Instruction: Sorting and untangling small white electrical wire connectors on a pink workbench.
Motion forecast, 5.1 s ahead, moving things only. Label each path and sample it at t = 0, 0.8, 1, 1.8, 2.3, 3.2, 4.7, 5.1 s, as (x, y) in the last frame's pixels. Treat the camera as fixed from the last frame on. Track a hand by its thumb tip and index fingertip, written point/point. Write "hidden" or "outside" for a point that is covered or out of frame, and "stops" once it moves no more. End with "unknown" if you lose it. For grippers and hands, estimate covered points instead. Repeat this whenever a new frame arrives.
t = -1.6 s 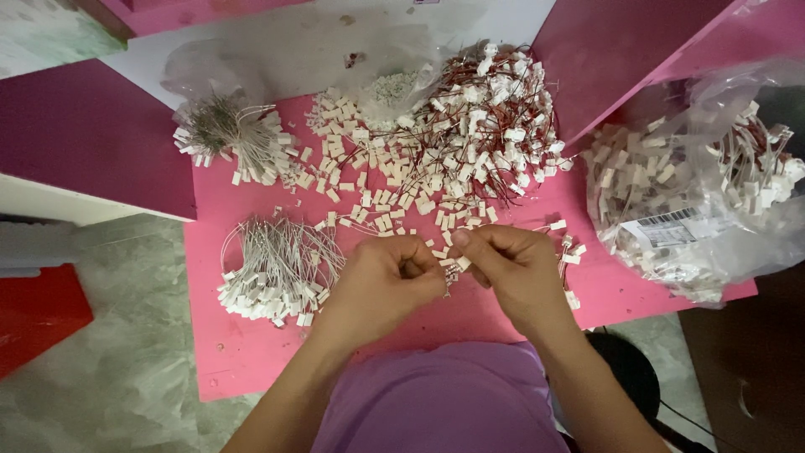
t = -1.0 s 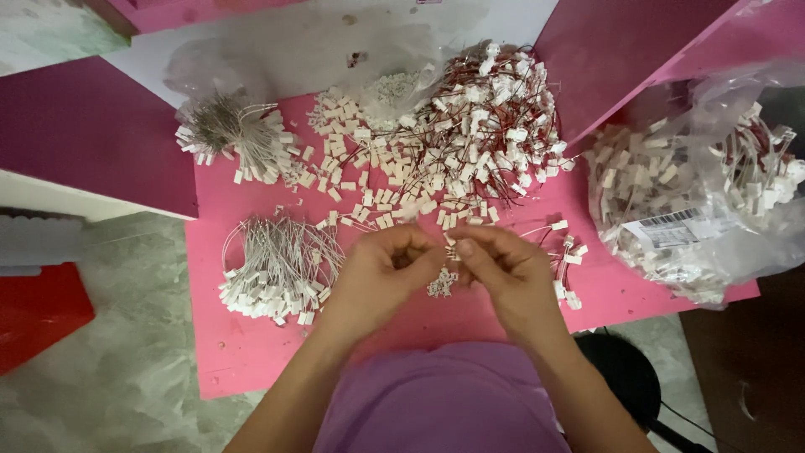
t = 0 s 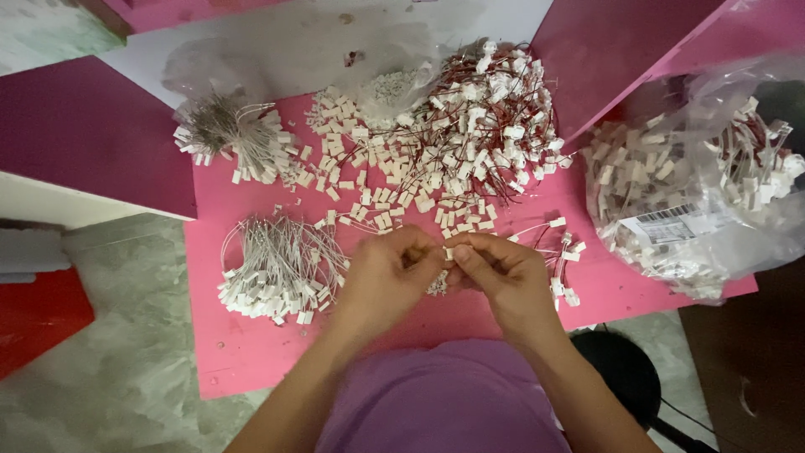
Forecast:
wire harness with white connectors: (448, 253) (456, 256) (456, 257) (453, 255) (452, 260) (503, 239) (462, 267) (460, 262)
left hand: (434, 255)/(430, 255) (440, 260)/(442, 247) (441, 261)/(439, 248) (446, 262)/(441, 246) (444, 262)/(440, 254) (397, 267)/(405, 264) (458, 267)/(461, 249) (458, 274)/(457, 255)
right hand: (463, 251)/(448, 244) (469, 241)/(455, 254) (471, 239)/(456, 254) (465, 244)/(449, 256) (462, 246)/(447, 256) (531, 228)/(520, 231) (472, 254)/(460, 258) (475, 252)/(475, 252)

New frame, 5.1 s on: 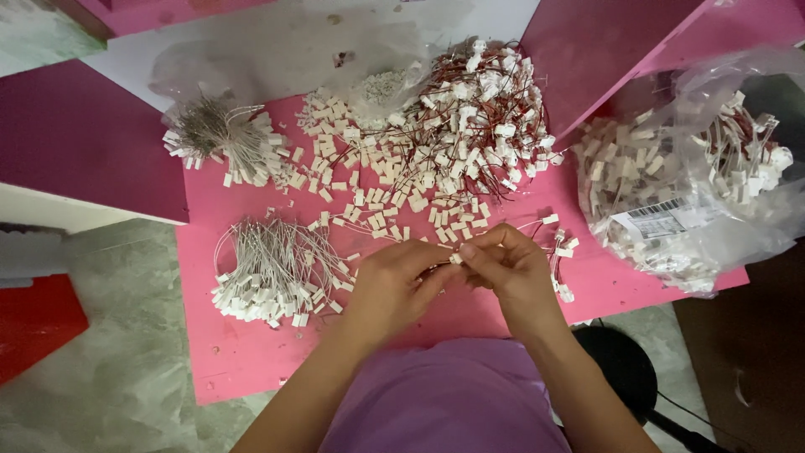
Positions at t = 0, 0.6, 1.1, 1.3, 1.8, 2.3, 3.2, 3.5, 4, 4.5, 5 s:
wire harness with white connectors: (454, 259) (498, 278) hidden hidden hidden hidden hidden hidden hidden hidden hidden
red and black wire with white plug: hidden hidden hidden hidden hidden (464, 184) (433, 222) (432, 226) (384, 250) (398, 240) (418, 243)
left hand: (452, 271)/(450, 253) (466, 302)/(469, 274) (430, 287)/(429, 271) (423, 280)/(423, 269) (412, 238)/(413, 229) (413, 240)/(412, 232) (426, 233)/(431, 234) (423, 235)/(430, 232) (386, 239)/(389, 244) (396, 246)/(399, 249) (415, 245)/(416, 253)
right hand: (469, 249)/(469, 250) (510, 264)/(506, 264) (502, 211)/(504, 210) (463, 195)/(464, 192) (468, 206)/(464, 191) (461, 206)/(458, 201) (451, 221)/(444, 216) (449, 222)/(439, 222) (423, 237)/(416, 234) (438, 216)/(429, 196) (456, 215)/(437, 197)

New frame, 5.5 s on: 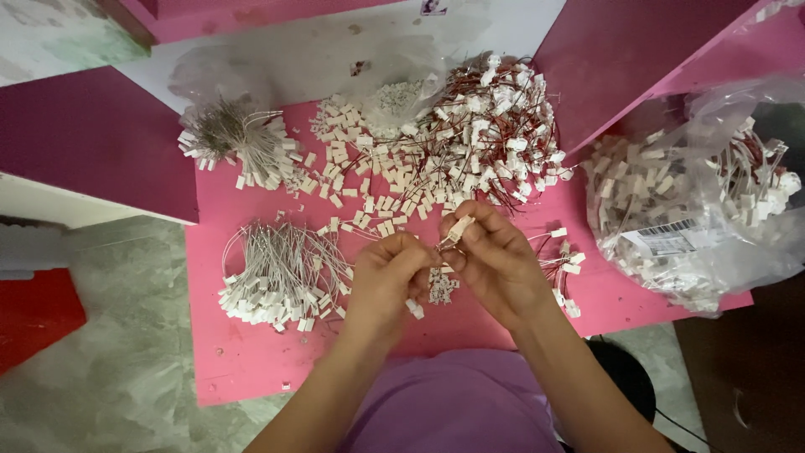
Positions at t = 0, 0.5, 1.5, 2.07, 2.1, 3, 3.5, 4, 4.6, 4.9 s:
red and black wire with white plug: (425, 271) (424, 267) (442, 247) (492, 262) (489, 266) (456, 262) (454, 259) (452, 262) (446, 271) (444, 273)
white rectangular connector housing: (460, 228) (460, 229) (458, 238) (458, 248) (458, 248) (458, 260) (465, 255) (460, 257) (453, 267) (449, 268)
left hand: (427, 249)/(427, 264) (429, 247)/(424, 263) (438, 252)/(442, 260) (418, 269)/(415, 264) (418, 274)/(416, 267) (450, 263)/(452, 255) (452, 266)/(449, 248) (453, 267)/(453, 252) (445, 275)/(444, 258) (442, 278)/(444, 263)
right hand: (473, 229)/(459, 216) (472, 227)/(455, 217) (464, 243)/(455, 229) (496, 249)/(489, 259) (496, 252)/(488, 262) (467, 261)/(456, 263) (477, 247)/(470, 247) (470, 244)/(466, 251) (466, 258)/(460, 264) (460, 258)/(452, 265)

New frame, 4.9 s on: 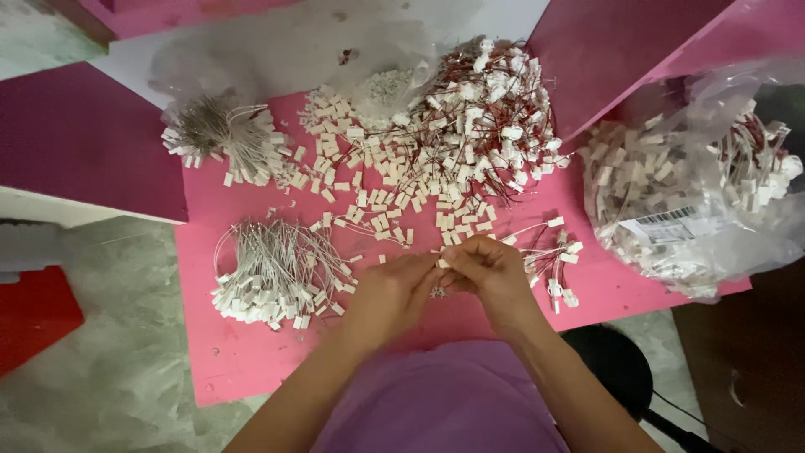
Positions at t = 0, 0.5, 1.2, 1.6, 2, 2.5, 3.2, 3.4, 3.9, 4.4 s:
red and black wire with white plug: (439, 268) (431, 293) (431, 327) (429, 324) (433, 351) (464, 299) (456, 311) (449, 292) (458, 275) (455, 272)
white rectangular connector housing: (444, 263) (456, 272) (440, 295) (438, 294) (436, 325) (483, 274) (482, 277) (486, 259) (474, 266) (465, 266)
white twin wire with connector: (365, 232) (370, 230) (393, 243) (424, 233) (412, 250) (444, 265) (454, 275) (461, 276) (458, 279) (454, 275)
left hand: (437, 273)/(439, 259) (355, 236)/(358, 222) (393, 242)/(392, 246) (419, 258)/(425, 251) (410, 215)/(420, 215) (445, 246)/(455, 251) (451, 262)/(458, 266) (447, 277)/(451, 282) (449, 284)/(446, 291) (452, 278)/(443, 286)
right hand: (454, 252)/(447, 259) (459, 255)/(453, 261) (431, 271)/(424, 275) (428, 272)/(423, 274) (418, 300)/(413, 301) (478, 239)/(470, 232) (477, 243)/(469, 245) (494, 231)/(483, 251) (481, 243)/(472, 247) (465, 245)/(458, 253)

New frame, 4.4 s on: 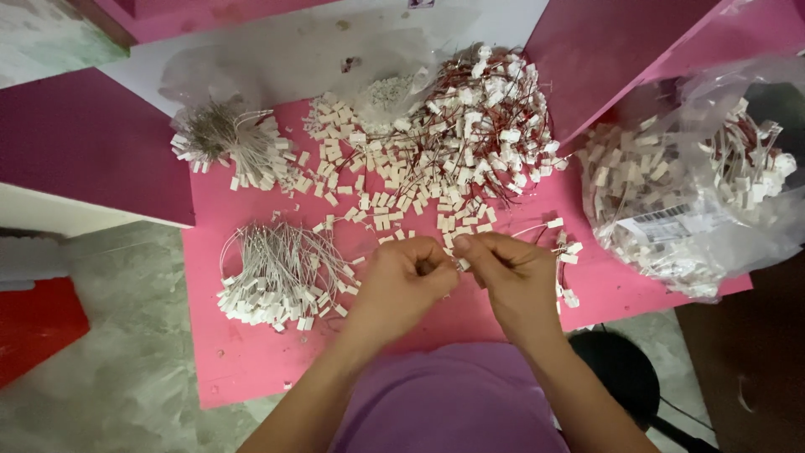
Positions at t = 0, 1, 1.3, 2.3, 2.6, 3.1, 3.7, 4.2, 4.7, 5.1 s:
red and black wire with white plug: (454, 271) hidden hidden (478, 285) (476, 288) (469, 288) hidden hidden hidden hidden
white rectangular connector housing: (463, 264) (448, 259) (452, 260) (500, 261) (498, 265) (488, 269) (469, 275) (463, 258) (462, 261) (519, 270)
white twin wire with connector: (450, 268) (424, 264) (428, 270) (467, 286) (463, 289) (455, 291) (429, 308) (436, 266) (466, 289) (485, 303)
left hand: (451, 276)/(443, 285) (439, 259)/(435, 257) (448, 267)/(438, 266) (422, 282)/(423, 274) (415, 281)/(417, 270) (419, 290)/(406, 283) (459, 273)/(462, 258) (455, 268)/(461, 251) (455, 272)/(460, 252) (457, 294)/(460, 279)
right hand: (463, 244)/(457, 252) (459, 254)/(447, 248) (465, 249)/(455, 245) (503, 241)/(498, 264) (502, 247)/(493, 261) (489, 248)/(482, 267) (470, 261)/(464, 270) (480, 252)/(473, 250) (473, 254)/(469, 259) (535, 260)/(522, 264)

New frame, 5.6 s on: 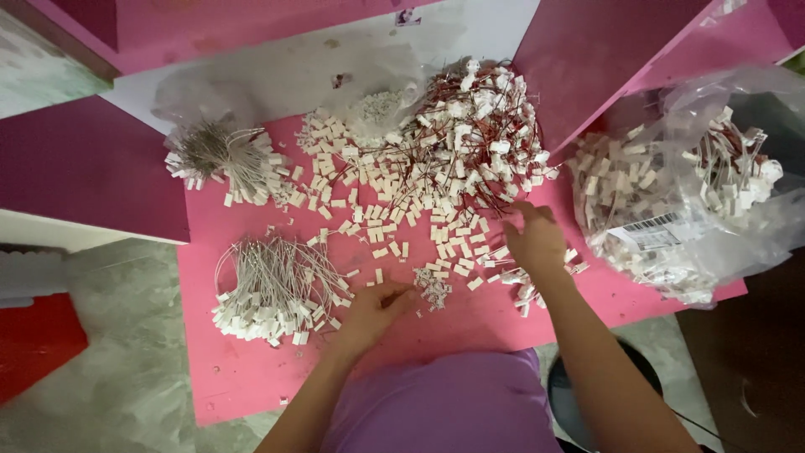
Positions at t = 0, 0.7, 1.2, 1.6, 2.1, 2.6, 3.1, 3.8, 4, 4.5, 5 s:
red and black wire with white plug: hidden (431, 176) (409, 224) (375, 228) (404, 234) (406, 251) (411, 291) (409, 295) (397, 286) (389, 296) (401, 288)
left hand: (412, 297)/(415, 291) (395, 231)/(396, 215) (395, 230)/(394, 222) (375, 210)/(373, 205) (397, 231)/(402, 224) (401, 237)/(407, 232) (421, 253)/(430, 258) (428, 267)/(439, 274) (409, 266)/(418, 272) (402, 271)/(410, 281) (413, 268)/(419, 275)
right hand: (501, 216)/(509, 211) (462, 190)/(459, 190) (429, 223)/(423, 219) (442, 179)/(454, 147) (415, 235)/(413, 232) (415, 258)/(417, 251) (446, 240)/(431, 239) (442, 244)/(434, 246) (468, 222)/(461, 223) (446, 256)/(448, 241) (454, 239)/(438, 223)

